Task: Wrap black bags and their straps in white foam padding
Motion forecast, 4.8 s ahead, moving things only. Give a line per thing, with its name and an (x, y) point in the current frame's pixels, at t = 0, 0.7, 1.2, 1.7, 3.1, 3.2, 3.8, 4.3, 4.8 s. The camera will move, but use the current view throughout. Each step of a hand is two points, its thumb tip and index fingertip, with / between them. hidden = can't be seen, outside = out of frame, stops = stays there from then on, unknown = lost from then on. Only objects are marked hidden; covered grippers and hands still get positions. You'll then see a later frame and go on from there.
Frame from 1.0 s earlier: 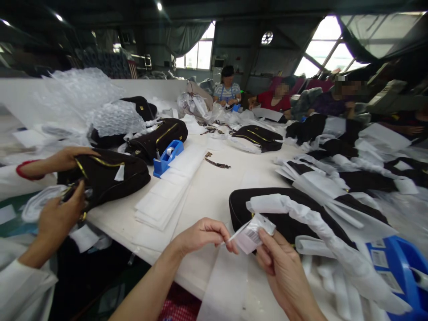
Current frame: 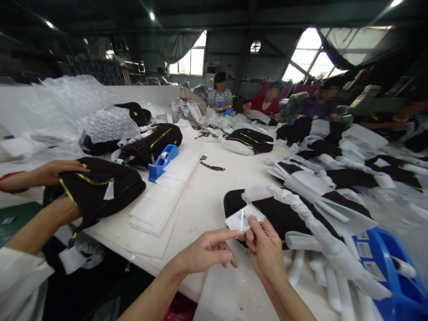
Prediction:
black bag with gold zipper and foam-wrapped strap: (284, 218) (284, 218) (284, 218) hidden (317, 225) (320, 236) (296, 253) (290, 248) (288, 250)
white barcode hang tag: (243, 220) (240, 214) (230, 210) (208, 231) (253, 191) (247, 205) (244, 218) (243, 229) (242, 233)
left hand: (236, 260)/(245, 233) (231, 235)/(224, 228) (223, 214)/(219, 221) (200, 230)/(191, 236) (250, 186)/(245, 176) (252, 196)/(250, 170) (258, 152)/(253, 164) (262, 159)/(258, 165) (265, 164)/(264, 170)
right hand: (251, 214)/(250, 222) (247, 218)/(241, 226) (242, 225)/(246, 236) unknown

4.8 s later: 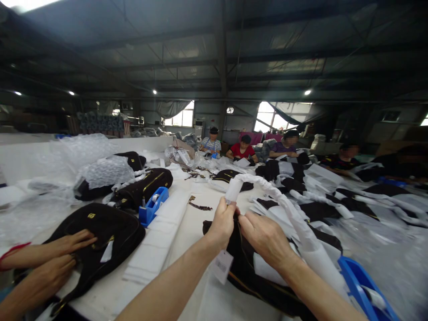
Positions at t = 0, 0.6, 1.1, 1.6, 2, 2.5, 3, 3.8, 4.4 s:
black bag with gold zipper and foam-wrapped strap: (257, 276) (256, 278) (264, 273) (274, 277) (267, 258) (267, 229) (250, 232) (245, 245) (273, 261)
white barcode hang tag: (222, 266) (220, 270) (222, 267) (222, 259) (229, 239) (242, 212) (207, 215) (199, 222) (222, 243)
left hand: (234, 201)/(234, 206) (235, 202)/(238, 208) (244, 227)/(242, 212) (238, 216)/(237, 207) (241, 196)/(238, 191) (246, 162)/(243, 158) (222, 171)/(218, 166) (221, 187)/(216, 185) (249, 203)/(241, 196)
right hand: (245, 220)/(243, 230) (243, 220)/(243, 229) (247, 225)/(250, 234) (265, 241)/(254, 227) (298, 307)/(277, 246) (316, 240)/(318, 240) (301, 230)/(299, 226) (295, 236)/(290, 233) (238, 261)/(254, 227)

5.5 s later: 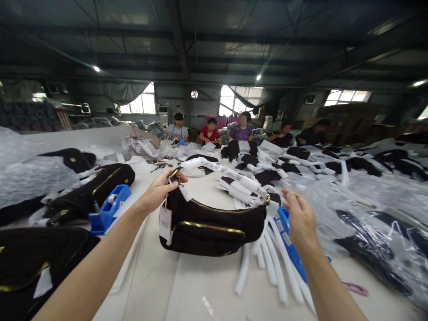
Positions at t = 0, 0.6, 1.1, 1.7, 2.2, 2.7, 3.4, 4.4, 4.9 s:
black bag with gold zipper and foam-wrapped strap: (211, 229) (216, 228) (219, 226) (224, 226) (216, 228) (215, 230) (211, 229) stops
pink thread snips: (353, 288) (353, 288) (353, 288) (353, 288) (352, 267) (350, 238) (274, 197) hidden hidden
left hand: (181, 183)/(182, 176) (209, 178)/(210, 165) (271, 166)/(267, 173) (267, 160)/(269, 163) (266, 162)/(272, 166) (284, 181)/(279, 179) (267, 179)/(267, 177) (274, 186)/(270, 182) (275, 187)/(272, 183)
right hand: (285, 193)/(277, 193) (265, 193)/(269, 181) (264, 206)/(259, 195) (336, 242)/(328, 240) unknown

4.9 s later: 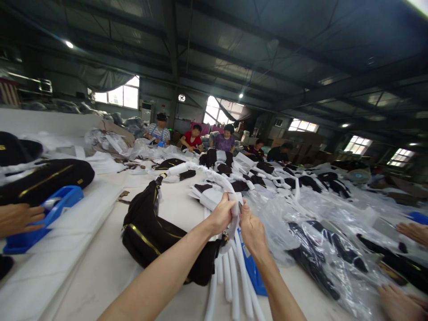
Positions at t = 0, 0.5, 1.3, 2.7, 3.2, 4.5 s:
pink thread snips: hidden (282, 238) hidden hidden hidden (279, 297)
right hand: (246, 205)/(234, 215) (282, 243)/(274, 247) (237, 221)/(240, 199) (222, 207)/(222, 213) (219, 197)/(218, 203) (213, 199)/(214, 204)

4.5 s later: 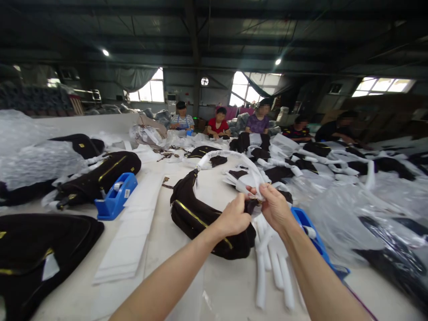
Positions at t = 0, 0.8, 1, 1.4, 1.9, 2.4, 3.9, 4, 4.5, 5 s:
left hand: (247, 219)/(254, 203) (254, 210)/(253, 199) (249, 206)/(249, 200) (244, 203)/(245, 194) (247, 207)/(251, 199) (243, 206)/(246, 198) (250, 202)/(248, 200) (252, 201)/(251, 197) (259, 202)/(260, 193) (263, 206)/(261, 195)
right hand: (258, 185)/(258, 190) (255, 188)/(253, 188) (252, 195)/(253, 186) (249, 207)/(247, 202) (256, 212)/(256, 209) (253, 204)/(248, 199) (262, 194)/(259, 189) (263, 194)/(259, 188) (268, 192)/(260, 188) (272, 195)/(264, 192)

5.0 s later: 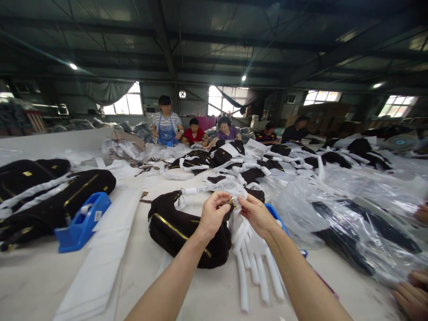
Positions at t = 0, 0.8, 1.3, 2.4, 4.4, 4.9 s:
black bag with gold zipper and foam-wrapped strap: (189, 235) (189, 234) (189, 234) (203, 230) hidden hidden
left hand: (232, 208)/(229, 198) (232, 210)/(239, 195) (237, 208)/(235, 200) (250, 221)/(261, 213) unknown

